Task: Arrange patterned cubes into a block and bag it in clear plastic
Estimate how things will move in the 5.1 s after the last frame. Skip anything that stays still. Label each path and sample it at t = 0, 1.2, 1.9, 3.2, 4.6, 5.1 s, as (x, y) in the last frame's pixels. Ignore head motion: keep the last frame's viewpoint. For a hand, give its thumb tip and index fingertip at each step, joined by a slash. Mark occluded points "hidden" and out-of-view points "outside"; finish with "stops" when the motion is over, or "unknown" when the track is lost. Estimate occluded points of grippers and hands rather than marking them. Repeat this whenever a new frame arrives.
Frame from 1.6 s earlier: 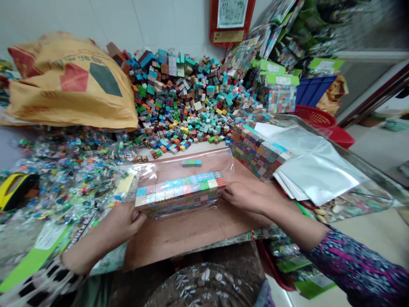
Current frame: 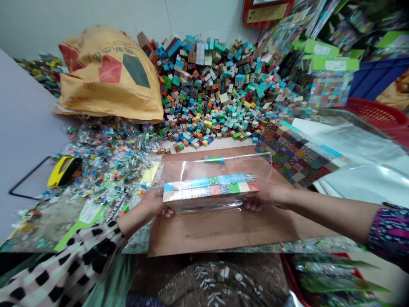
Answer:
left hand: (175, 201)/(176, 199) (177, 210)/(173, 211) (179, 209)/(178, 210) (172, 208)/(176, 206) (177, 202)/(174, 201) unknown

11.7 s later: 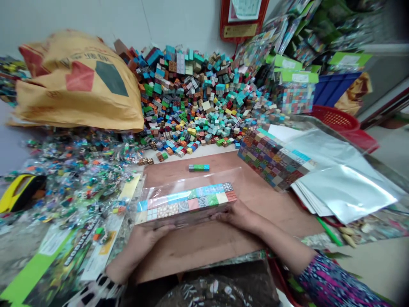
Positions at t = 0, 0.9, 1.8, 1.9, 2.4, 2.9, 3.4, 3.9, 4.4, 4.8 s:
block of patterned cubes: (186, 207) (191, 212) (193, 215) (192, 213) (196, 202) stops
clear plastic bag: (188, 199) (192, 204) (193, 213) (193, 212) (197, 201) (196, 204) stops
left hand: (171, 223)/(172, 221) (169, 232)/(171, 217) (168, 242)/(175, 214) (169, 239)/(173, 213) (178, 219)/(174, 207) (170, 243)/(168, 209) (160, 240)/(162, 244) (163, 251)/(166, 261) (167, 249)/(165, 255) (168, 252)/(170, 263)
right hand: (213, 217)/(209, 204) (219, 223)/(212, 209) (221, 236)/(210, 211) (221, 235)/(210, 209) (226, 234)/(218, 202) (222, 221)/(227, 196) (170, 233)/(163, 216) (173, 231)/(162, 218) stops

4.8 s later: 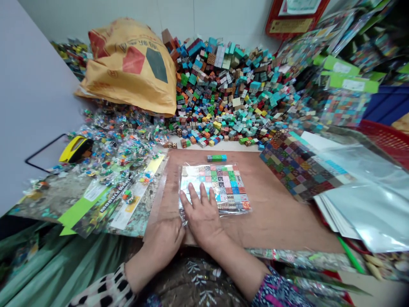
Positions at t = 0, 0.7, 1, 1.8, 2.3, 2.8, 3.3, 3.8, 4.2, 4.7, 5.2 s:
clear plastic bag: (213, 192) (211, 189) (211, 188) (210, 188) (208, 187) (204, 189) stops
left hand: (180, 224)/(179, 234) (184, 227)/(180, 238) (186, 226)/(184, 239) (187, 227)/(183, 240) (180, 223)/(177, 238) (208, 239)/(208, 238) (236, 224)/(242, 216) (219, 229)/(231, 216) (223, 230)/(232, 218) (219, 226)/(231, 213) (230, 227)/(239, 218)
right hand: (187, 207)/(180, 194) (187, 207)/(178, 194) (187, 208)/(178, 195) (185, 202)/(178, 190) (196, 204)/(187, 191) (236, 204)/(239, 202) (243, 206)/(242, 211) (241, 210)/(239, 215) (242, 213)/(237, 209) (244, 212)/(240, 214) (243, 217)/(240, 219)

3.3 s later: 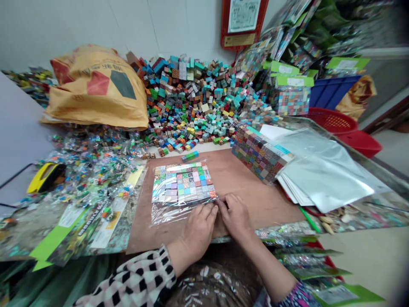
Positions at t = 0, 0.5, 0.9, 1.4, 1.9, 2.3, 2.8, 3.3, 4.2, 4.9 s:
left hand: (212, 217)/(218, 209) (200, 226)/(210, 211) (203, 226)/(211, 213) (198, 222)/(207, 208) (208, 221)/(216, 211) (208, 218)/(212, 213) (209, 218)/(210, 218) (211, 215)/(211, 210) (211, 213)/(211, 211) (211, 201)/(210, 203)
right hand: (219, 200)/(220, 205) (216, 203)/(216, 209) (217, 206)/(213, 204) (217, 204)/(214, 207) (217, 209)/(215, 212) (214, 213)/(214, 219) (214, 213)/(216, 215) (215, 213)/(213, 217) (210, 214)/(213, 220) (212, 218)/(212, 224)

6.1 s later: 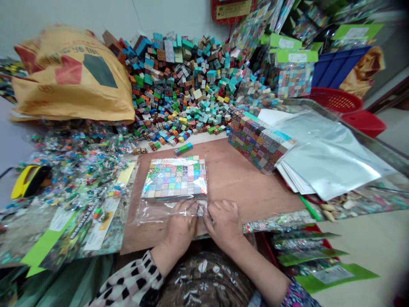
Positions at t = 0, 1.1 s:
left hand: (194, 211)/(200, 204) (205, 198)/(211, 199)

